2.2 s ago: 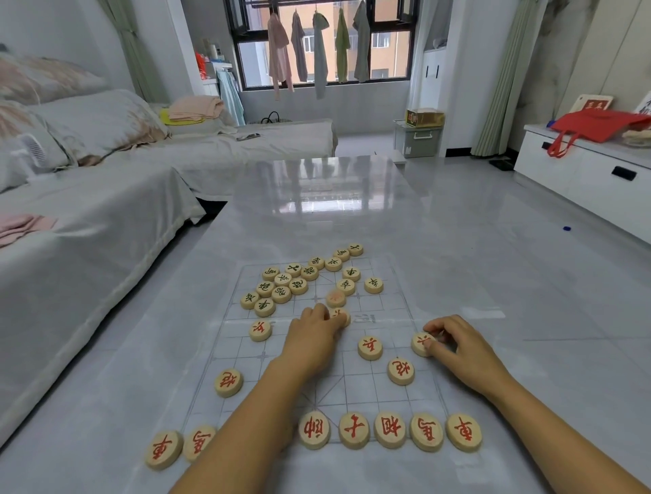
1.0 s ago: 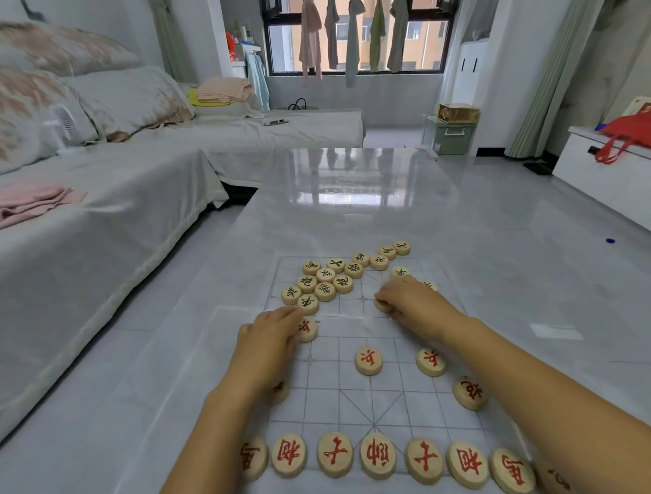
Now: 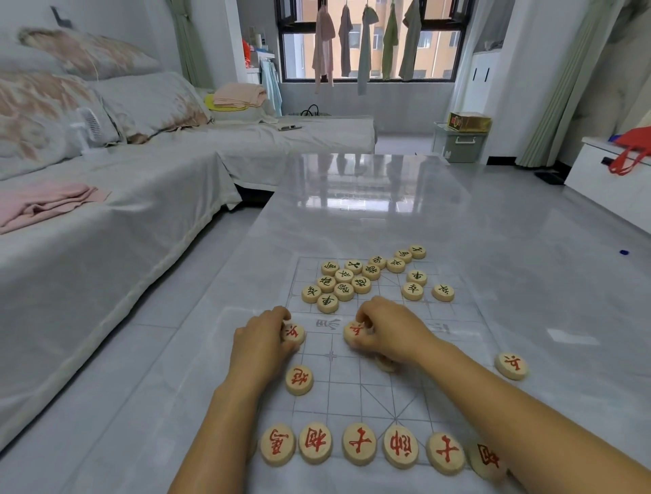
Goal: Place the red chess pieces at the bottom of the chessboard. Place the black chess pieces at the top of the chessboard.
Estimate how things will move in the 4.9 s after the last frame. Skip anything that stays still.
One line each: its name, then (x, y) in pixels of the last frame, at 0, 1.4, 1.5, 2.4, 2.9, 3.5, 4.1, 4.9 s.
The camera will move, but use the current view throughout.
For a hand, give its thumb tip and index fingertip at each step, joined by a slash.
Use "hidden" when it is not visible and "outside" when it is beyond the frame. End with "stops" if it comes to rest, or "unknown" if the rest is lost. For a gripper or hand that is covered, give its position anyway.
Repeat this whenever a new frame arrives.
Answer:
red soldier piece: (292, 333) (275, 345) (275, 346) (274, 345) (274, 344) hidden hidden hidden
red soldier piece: (357, 332) (334, 349) stops
black elephant piece: (371, 271) (371, 271) (371, 271) (371, 271) (371, 271) (371, 271) (371, 271) (392, 269)
black chariot piece: (417, 278) (417, 278) (417, 278) (417, 278) (417, 278) (417, 278) (422, 312) (422, 314)
black soldier piece: (396, 265) (396, 265) (396, 265) (396, 265) (396, 265) (396, 265) (405, 298) (404, 295)
black soldier piece: (412, 290) (412, 290) (412, 290) (412, 290) (412, 290) (412, 290) (420, 330) (420, 331)
black soldier piece: (444, 292) (444, 292) (444, 292) (444, 292) (444, 292) (444, 292) (447, 315) (446, 316)
left hand: (297, 334)/(291, 313) (278, 353)/(279, 321) (282, 350)/(280, 325) (286, 344)/(277, 319) (290, 335)/(279, 309) (299, 322)/(289, 291) (319, 323)/(310, 288) (306, 319)/(299, 289)
right hand: (348, 335)/(357, 318) (323, 352)/(329, 329) (324, 351)/(329, 329) (325, 355)/(329, 329) (392, 305)/(392, 283) (409, 260)/(411, 245) (396, 282)/(390, 272) (382, 259)/(389, 252)

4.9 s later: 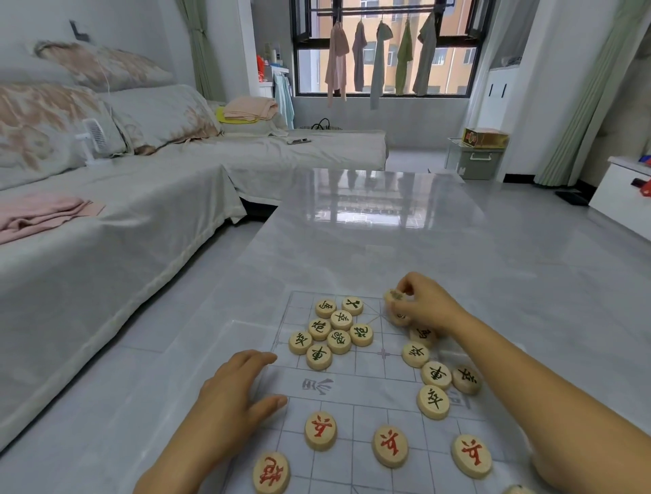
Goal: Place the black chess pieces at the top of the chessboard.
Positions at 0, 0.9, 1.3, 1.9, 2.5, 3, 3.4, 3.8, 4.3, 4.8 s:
black general piece: (395, 298) (374, 295) (379, 297) stops
black advisor piece: hidden hidden hidden hidden (445, 333) (440, 319) (423, 307) (416, 303) (407, 297) (406, 297)
black elephant piece: (399, 315) (392, 331) stops
black soldier piece: (341, 320) hidden hidden (332, 333) stops
left hand: (287, 386)/(282, 343) (355, 305)/(347, 291) (355, 315)/(348, 300) (354, 321)/(349, 308) (356, 324)/(347, 309) (361, 323)/(346, 295) (355, 316)/(351, 300) (357, 300)/(339, 291) (358, 299)/(349, 286) (358, 296)/(346, 284)
right hand: (387, 302)/(396, 294) (369, 301)/(379, 283) (373, 304)/(373, 280) (370, 303)/(377, 289) (442, 332)/(439, 328) (436, 326)/(435, 306) (407, 307)/(420, 296) (403, 306)/(418, 296) (396, 304)/(409, 294) (398, 302)/(407, 293)

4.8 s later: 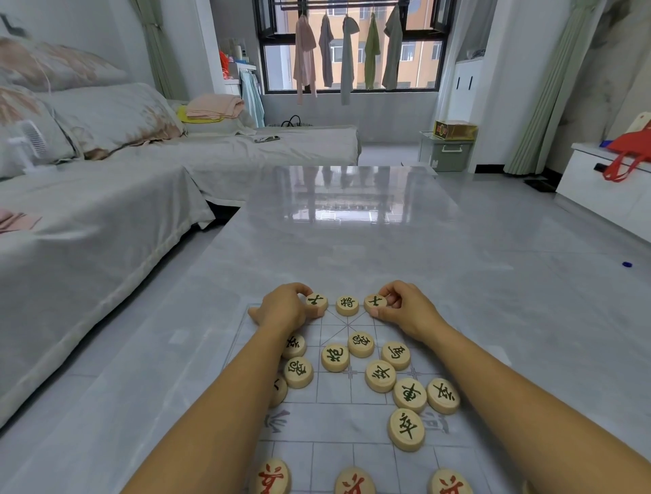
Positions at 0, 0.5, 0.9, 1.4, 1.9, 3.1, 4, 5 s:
black elephant piece: (360, 343) (360, 343) (360, 343) (360, 343) (360, 343) (411, 334) (407, 315) (398, 303)
black elephant piece: (298, 372) (298, 372) (298, 372) (298, 372) (310, 393) (319, 412) stops
black horse piece: (396, 354) (396, 354) (396, 354) (396, 354) (392, 355) (371, 362) stops
black horse piece: hidden hidden hidden (281, 329) (294, 346) (300, 361) stops
black chariot piece: (277, 390) (277, 390) (277, 390) (277, 390) (278, 394) (284, 402) stops
black soldier piece: (294, 345) (294, 345) (294, 345) (294, 345) (311, 363) (322, 382) stops
black soldier piece: hidden hidden hidden (242, 374) (247, 397) (252, 402) stops
left hand: (323, 305)/(309, 291) (324, 305)/(309, 290) (324, 305)/(310, 291) (282, 308)/(290, 301) (293, 346)/(306, 329) (265, 342)/(278, 335) (267, 342)/(277, 334) (271, 345)/(276, 337)
right hand: (367, 308)/(377, 297) (366, 305)/(377, 295) (366, 306)/(376, 293) (391, 292)/(386, 293) (380, 342)/(381, 340) (396, 340)/(418, 331) (400, 317)/(405, 303) (391, 305)/(404, 289)

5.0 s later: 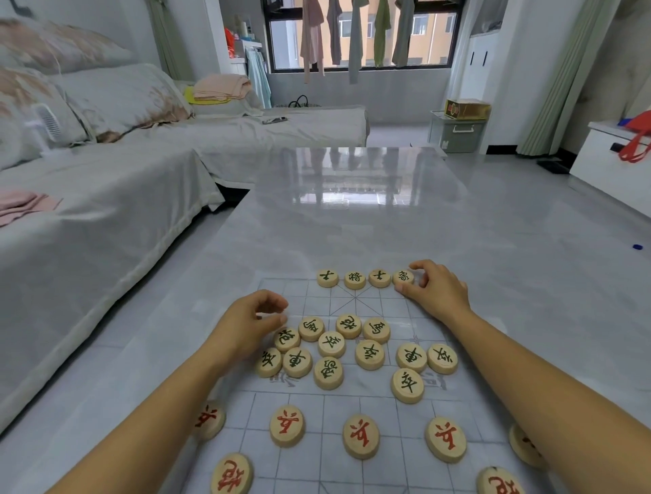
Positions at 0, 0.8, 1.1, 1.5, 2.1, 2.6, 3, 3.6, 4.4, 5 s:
black elephant piece: (329, 372) (280, 295) (287, 295) (293, 284) (304, 277) stops
left hand: (285, 313)/(289, 306) (289, 296)/(286, 271) (292, 300)/(280, 269) (298, 286)/(293, 271) (310, 276)/(298, 265) (306, 277)/(300, 263) (307, 284)/(300, 267) (311, 276)/(290, 269) (310, 276)/(291, 267) (265, 336)/(267, 322)
right hand: (396, 280)/(409, 265) (398, 277)/(409, 269) (399, 277)/(409, 270) (399, 277)/(408, 272) (400, 279)/(408, 270) (401, 279)/(408, 270) (401, 278)/(408, 272) (401, 278)/(408, 272) (399, 275)/(409, 268) (443, 263)/(435, 260)

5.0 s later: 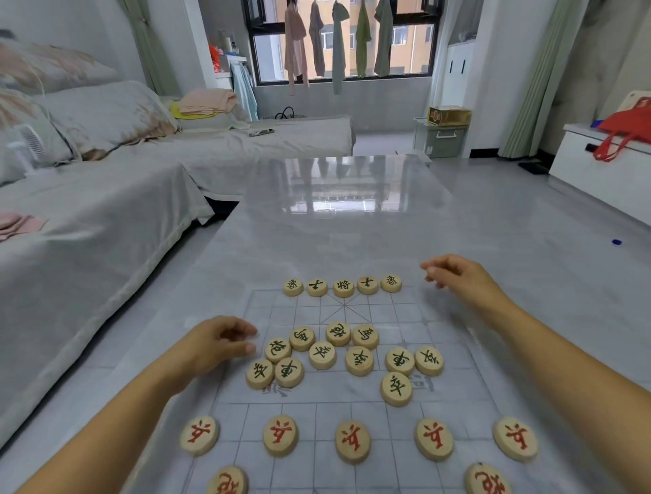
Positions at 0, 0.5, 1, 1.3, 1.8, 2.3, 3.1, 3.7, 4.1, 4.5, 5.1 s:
black horse piece: (365, 336) (365, 336) (368, 332) (373, 328) (424, 303) (417, 283) stops
black horse piece: (302, 338) (302, 338) (302, 338) (302, 338) (299, 330) (297, 323) (277, 305) (258, 293) (266, 288) stops
left hand: (256, 348)/(258, 334) (253, 362)/(258, 354) (252, 359)/(256, 352) (280, 339)/(276, 327) (311, 340)/(300, 321) (310, 335)/(296, 316) (281, 305)/(269, 297) (272, 293)/(249, 288) (274, 287)/(260, 280) (273, 287)/(266, 275) (272, 288)/(267, 275)
right hand: (427, 268)/(419, 265) (403, 349)/(392, 323) (367, 325)/(372, 314) (364, 329)/(377, 317) (413, 305)/(428, 291) (410, 286)/(417, 271) stops

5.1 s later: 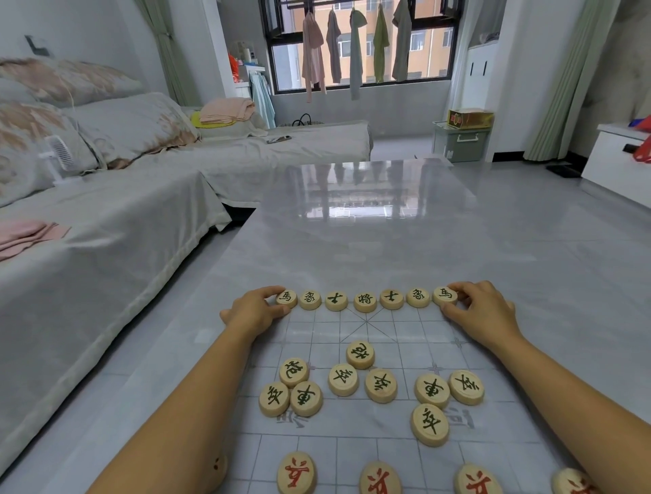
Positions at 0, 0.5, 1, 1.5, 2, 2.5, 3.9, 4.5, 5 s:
black chariot piece: (432, 390) (432, 390) (432, 390) (432, 390) (437, 363) (409, 364) (471, 296) stops
black chariot piece: (306, 398) (306, 398) (306, 398) (306, 398) (306, 398) (306, 398) (306, 398) (292, 376) (243, 336)
left hand: (288, 301)/(283, 286) (289, 303)/(280, 285) (266, 346)/(272, 343) (248, 367)/(261, 364) (245, 368)/(261, 363) (246, 367)/(261, 361) (284, 369)/(280, 359) (305, 361)/(309, 335) (263, 342)/(230, 327)
right hand: (440, 301)/(447, 286) (441, 302)/(447, 285) (472, 287)/(466, 277) (451, 385)/(423, 357) (446, 375)/(430, 347) (403, 377)/(396, 344) (467, 298)/(473, 287) stops

